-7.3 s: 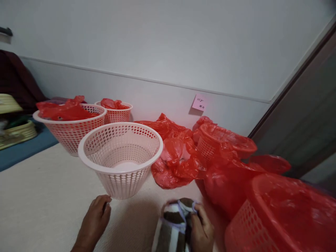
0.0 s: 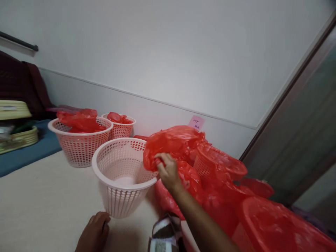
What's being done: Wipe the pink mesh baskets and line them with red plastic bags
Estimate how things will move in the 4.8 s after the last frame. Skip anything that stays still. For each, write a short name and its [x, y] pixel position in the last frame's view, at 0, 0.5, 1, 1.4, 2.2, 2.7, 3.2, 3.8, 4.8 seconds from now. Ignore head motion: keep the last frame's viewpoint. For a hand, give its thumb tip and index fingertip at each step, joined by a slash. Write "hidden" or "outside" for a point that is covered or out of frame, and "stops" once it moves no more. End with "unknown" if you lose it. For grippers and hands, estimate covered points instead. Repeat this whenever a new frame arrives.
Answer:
pink mesh basket: [125, 176] [125, 176] outside outside hidden hidden hidden hidden hidden
red plastic bag: [172, 145] [138, 158] [121, 205] outside outside outside outside hidden outside
left hand: [107, 223]/[111, 221] [89, 204]/[95, 204] [51, 236]/[50, 228] outside unknown
right hand: [160, 162]/[155, 159] [151, 184]/[147, 187] outside outside unknown

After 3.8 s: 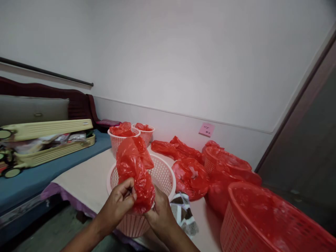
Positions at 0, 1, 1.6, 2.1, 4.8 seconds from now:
left hand: [139, 193]/[133, 199] [133, 191]/[132, 186] [120, 188]/[116, 189] unknown
right hand: [138, 203]/[138, 186] [149, 195]/[142, 190] [151, 188]/[148, 185] [152, 186]/[150, 182] unknown

